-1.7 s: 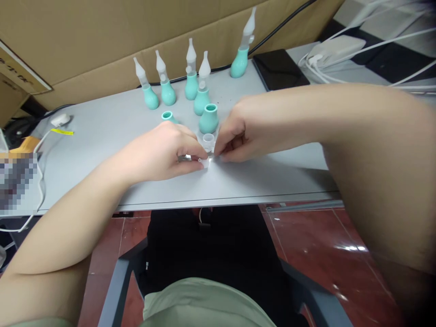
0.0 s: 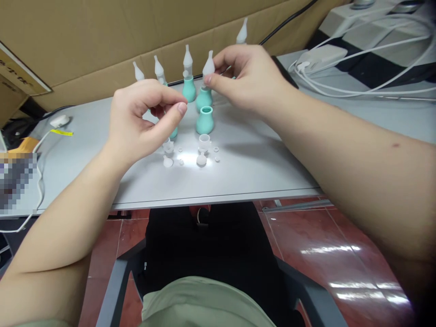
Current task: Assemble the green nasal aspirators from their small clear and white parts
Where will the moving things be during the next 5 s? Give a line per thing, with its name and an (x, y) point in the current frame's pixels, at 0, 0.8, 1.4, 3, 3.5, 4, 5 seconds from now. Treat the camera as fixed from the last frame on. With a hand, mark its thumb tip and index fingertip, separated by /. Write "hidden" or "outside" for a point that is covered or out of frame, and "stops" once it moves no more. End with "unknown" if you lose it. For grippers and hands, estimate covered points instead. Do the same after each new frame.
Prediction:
green rubber bulb: (204, 98) (190, 102) (182, 106) (185, 116) (190, 117) (235, 101) (236, 114)
clear plastic connector: (206, 83) (209, 74) (206, 89) (223, 96) (245, 96) (260, 96) (250, 102)
white tapered nozzle: (209, 65) (225, 43) (232, 71) (252, 68) (239, 91) (286, 54) (269, 61)
left hand: (189, 103)/(186, 113) (196, 121)/(198, 88) (196, 117)/(196, 97) (195, 125)/(199, 113) (206, 122)/(202, 116) (177, 117)/(184, 100) (184, 118)/(181, 102)
right hand: (205, 81)/(206, 77) (204, 84)/(215, 74) (191, 86)/(195, 93) (207, 75)/(218, 85) (199, 109)/(201, 112) (254, 86)/(243, 87) (241, 90)/(240, 84)

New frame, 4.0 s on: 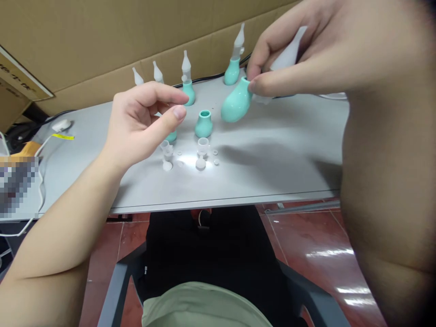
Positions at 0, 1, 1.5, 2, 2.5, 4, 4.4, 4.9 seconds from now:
green rubber bulb: (236, 103) (238, 116) (241, 115) (245, 114) stops
clear plastic connector: (262, 96) (252, 103) (228, 112) (215, 98) (207, 97) (206, 104) (212, 102) (230, 62)
white tapered nozzle: (287, 55) (270, 62) (213, 108) (199, 115) (194, 114) (191, 112) (195, 113) (217, 127)
tiny white valve cap: hidden hidden hidden (206, 103) (197, 103) (199, 104) (206, 101) (241, 52)
left hand: (179, 119)/(185, 102) (186, 120)/(182, 104) (209, 140)/(220, 78) (201, 135)/(197, 99) (207, 131)/(203, 107) (208, 119)/(194, 113) (206, 125)/(201, 114) (221, 145)/(234, 128)
right hand: (255, 87)/(244, 88) (242, 92)/(241, 85) (212, 133)/(213, 113) (198, 127)/(215, 93) (199, 125)/(220, 91) (195, 122)/(201, 107) (200, 130)/(207, 110) (216, 86)/(240, 57)

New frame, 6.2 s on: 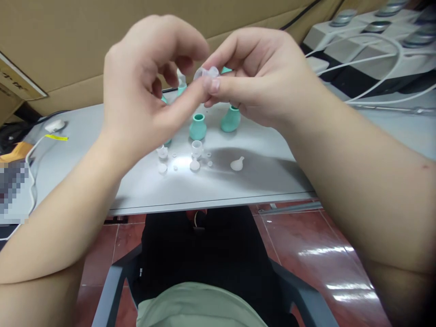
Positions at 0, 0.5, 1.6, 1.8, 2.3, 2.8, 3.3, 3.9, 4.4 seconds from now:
clear plastic connector: (206, 77) (194, 91) (196, 108) (197, 108) (197, 106) (198, 109) stops
tiny white valve cap: (213, 73) (200, 86) (200, 100) (201, 101) (199, 98) (201, 102) stops
left hand: (264, 120)/(258, 91) (205, 106)/(204, 87) (208, 101)/(199, 107) (210, 101)/(198, 109) (208, 100)/(201, 106) (212, 103)/(198, 111) (216, 107)/(198, 115) (211, 104)/(204, 113) (213, 108)/(200, 111)
right hand: (197, 97)/(211, 75) (183, 110)/(209, 90) (188, 115)/(202, 108) (186, 118)/(202, 108) (186, 110)/(202, 104) (192, 116)/(202, 111) (193, 122)/(205, 114) (192, 105)/(205, 103) (195, 99)/(206, 108)

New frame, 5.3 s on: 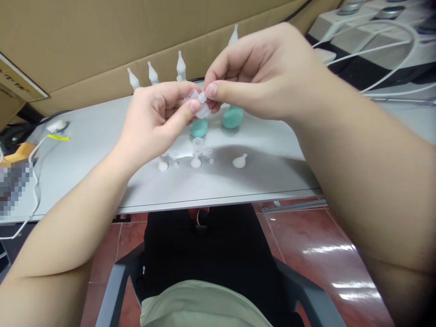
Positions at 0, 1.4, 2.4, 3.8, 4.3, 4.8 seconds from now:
clear plastic connector: (199, 104) (195, 103) (199, 115) (204, 125) (228, 134) (235, 140)
tiny white valve cap: (202, 96) (200, 98) (222, 101) (242, 146) stops
left hand: (207, 99)/(196, 104) (204, 109)/(202, 110) (208, 124)/(208, 114) (198, 133)/(205, 74) (202, 116)/(205, 88) (197, 107)/(197, 107)
right hand: (199, 92)/(204, 99) (197, 96)/(201, 99) (212, 103)/(225, 100) (206, 130)/(198, 129) (228, 131)/(228, 131) (229, 143)/(238, 131)

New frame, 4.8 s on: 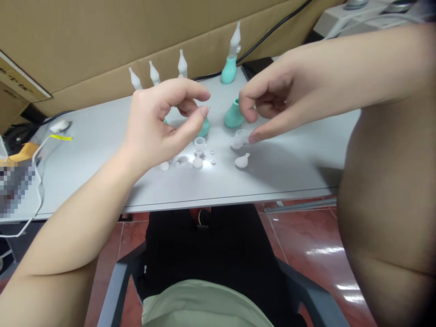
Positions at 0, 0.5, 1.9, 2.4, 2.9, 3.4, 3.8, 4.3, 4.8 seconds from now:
white tapered nozzle: (243, 161) (242, 157) (212, 105) (217, 107) (217, 106) (214, 101) (217, 100) (216, 96) (212, 93)
left hand: (211, 104)/(209, 104) (199, 116)/(211, 112) (230, 124)/(218, 107) (237, 123)/(224, 113) (236, 105)/(218, 111) (228, 104)/(215, 107) (231, 106)/(214, 107) (223, 105)/(219, 107) (213, 103)/(213, 103)
right hand: (239, 141)/(249, 128) (238, 151)/(240, 146) (206, 113)/(218, 107) (209, 121)/(220, 110) (207, 117)/(218, 107) (207, 106)/(218, 104) (208, 118)/(228, 106) (211, 108)/(232, 102) (205, 100)/(220, 99)

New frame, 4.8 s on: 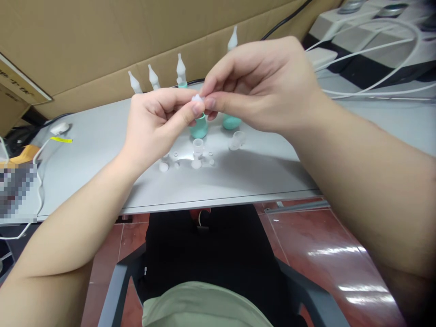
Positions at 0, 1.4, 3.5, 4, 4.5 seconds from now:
white tapered nozzle: (197, 100) (197, 98) hidden (209, 140) (207, 147)
left hand: (197, 110)/(203, 107) (210, 98)/(204, 106) (206, 147)/(227, 145) (203, 149)/(207, 146) (201, 154)/(192, 150)
right hand: (190, 106)/(204, 105) (194, 98)/(198, 103) unknown

